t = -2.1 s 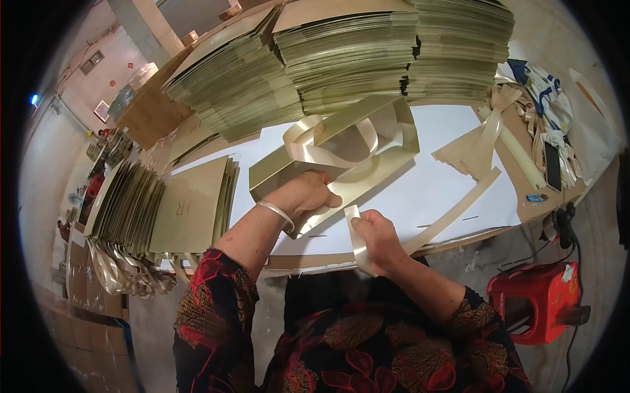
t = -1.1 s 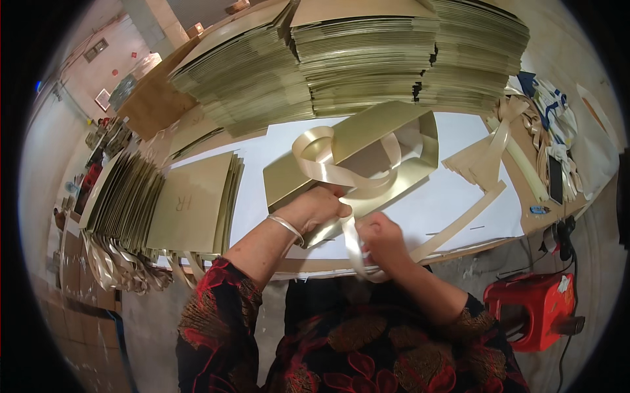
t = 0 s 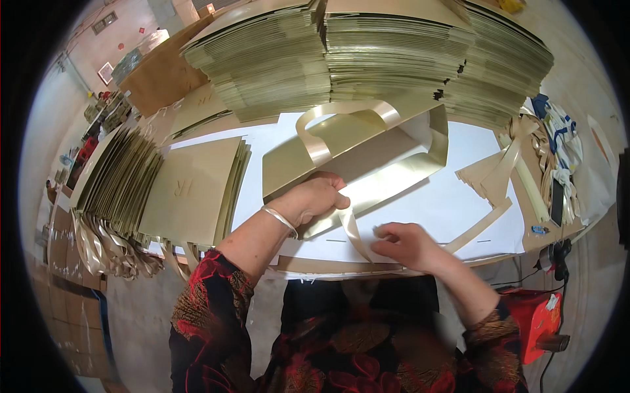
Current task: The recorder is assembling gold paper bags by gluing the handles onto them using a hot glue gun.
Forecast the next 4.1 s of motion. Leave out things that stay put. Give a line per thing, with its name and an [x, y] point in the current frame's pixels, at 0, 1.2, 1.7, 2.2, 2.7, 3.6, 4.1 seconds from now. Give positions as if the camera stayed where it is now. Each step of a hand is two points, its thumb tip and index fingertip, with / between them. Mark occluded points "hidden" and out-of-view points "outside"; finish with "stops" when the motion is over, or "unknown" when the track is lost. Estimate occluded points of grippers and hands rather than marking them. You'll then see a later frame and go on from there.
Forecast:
gold paper bag: [354, 162] [331, 163] [340, 159] [342, 158] [338, 160] [337, 162] [332, 164]
gold satin ribbon handle: [372, 257] [376, 309] [362, 290] [364, 290] [363, 298] stops
left hand: [348, 204]/[347, 199] [337, 203]/[332, 187] [371, 196]/[372, 189] [372, 195]/[375, 188] [371, 196]/[369, 189] [304, 236]/[306, 232] [377, 224]/[383, 201]
right hand: [372, 245]/[380, 246] [415, 229]/[415, 227] [379, 211]/[387, 224] [372, 205]/[380, 221] [385, 212]/[390, 205] [391, 208]/[392, 200] [394, 229]/[397, 219]

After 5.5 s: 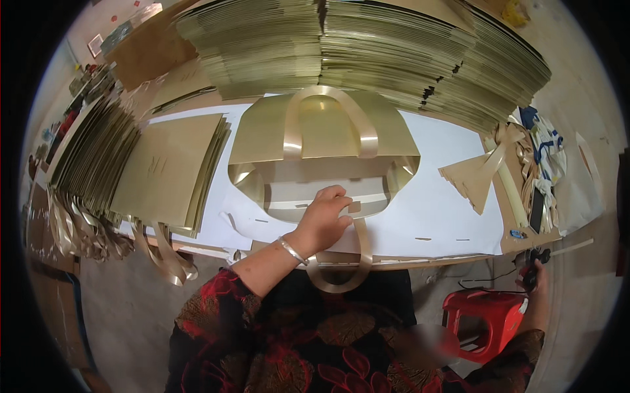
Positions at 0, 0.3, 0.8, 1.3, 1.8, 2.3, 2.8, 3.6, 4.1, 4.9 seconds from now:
gold satin ribbon handle: [338, 287] [342, 285] [342, 286] [343, 286] [342, 286] [339, 288] [337, 286] [336, 284] [349, 280] [337, 288]
black and red hot glue gun: [533, 269] [539, 269] [477, 239] [404, 238] [411, 236] [365, 234] [373, 224] [329, 214] [401, 206] [555, 257]
left hand: [348, 220]/[350, 201] [361, 208]/[358, 202] [359, 198]/[356, 198] [356, 202]/[357, 203] [327, 218]/[334, 211] [301, 255]/[312, 241] [300, 251]/[310, 242] [309, 262]/[315, 255] [307, 261]/[315, 257] [311, 202]/[313, 188]
right hand: [535, 259]/[529, 263] [546, 271]/[543, 265] [476, 275]/[472, 247] [398, 270]/[404, 244] [405, 268]/[409, 247] [376, 273]/[369, 248] [389, 267]/[386, 236] [353, 258]/[342, 232] [403, 247]/[408, 224] [540, 272]/[553, 260]

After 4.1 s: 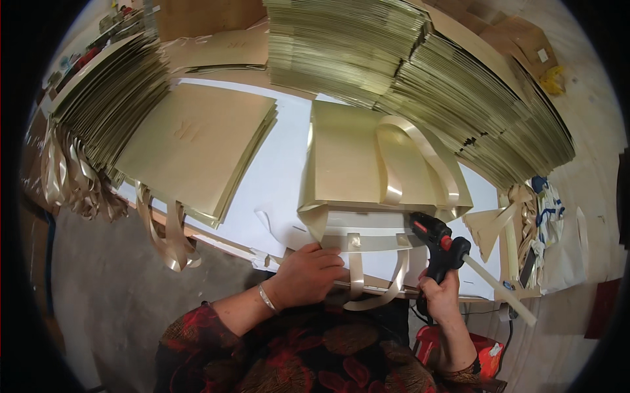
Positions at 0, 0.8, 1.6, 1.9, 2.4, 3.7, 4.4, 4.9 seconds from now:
gold paper bag: [382, 174] [381, 170] [370, 169] [367, 171] [382, 211] [224, 143] [189, 155] [189, 140]
gold satin ribbon handle: [372, 303] [349, 307] [349, 310] [358, 309] hidden [203, 284] [142, 220] [199, 277]
black and red hot glue gun: [440, 246] [534, 307] [521, 311] stops
gold paper bag: [477, 47] [477, 47] [477, 47] [477, 47] [477, 47] [477, 47] [477, 47] [463, 93]
left hand: [331, 278]/[343, 275] [347, 220]/[350, 206] [417, 251]/[420, 219] [346, 249]/[341, 223] [389, 321]/[402, 288] [149, 147]/[133, 102] [190, 181]/[184, 162] [204, 159]/[190, 127]
right hand: [422, 279]/[430, 259] [520, 318]/[533, 309] [423, 222]/[430, 227] [429, 223]/[432, 223] [429, 284]/[434, 274] [325, 207]/[320, 186] [411, 94]/[426, 57] [482, 171]/[483, 158]

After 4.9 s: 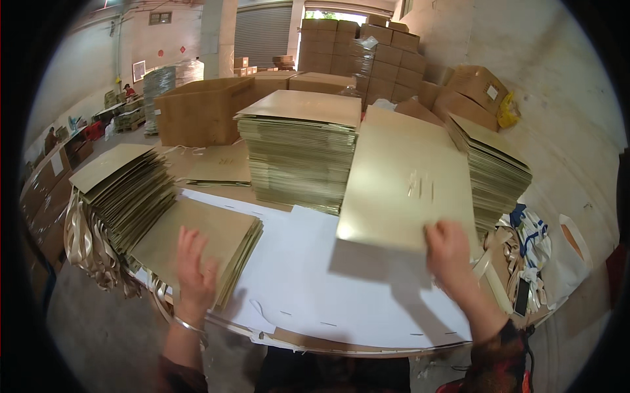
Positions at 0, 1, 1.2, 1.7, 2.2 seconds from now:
gold paper bag: [408, 182] [362, 287] [369, 288] [351, 259] [351, 259]
left hand: [214, 259]/[204, 236] [372, 300]/[364, 294] [373, 289]/[366, 287] [354, 312]/[348, 287] [339, 310]/[338, 289]
right hand: [433, 242]/[431, 231] [368, 345]/[368, 340] [359, 341]/[360, 333] [400, 299]/[392, 297] [460, 297]/[459, 293]

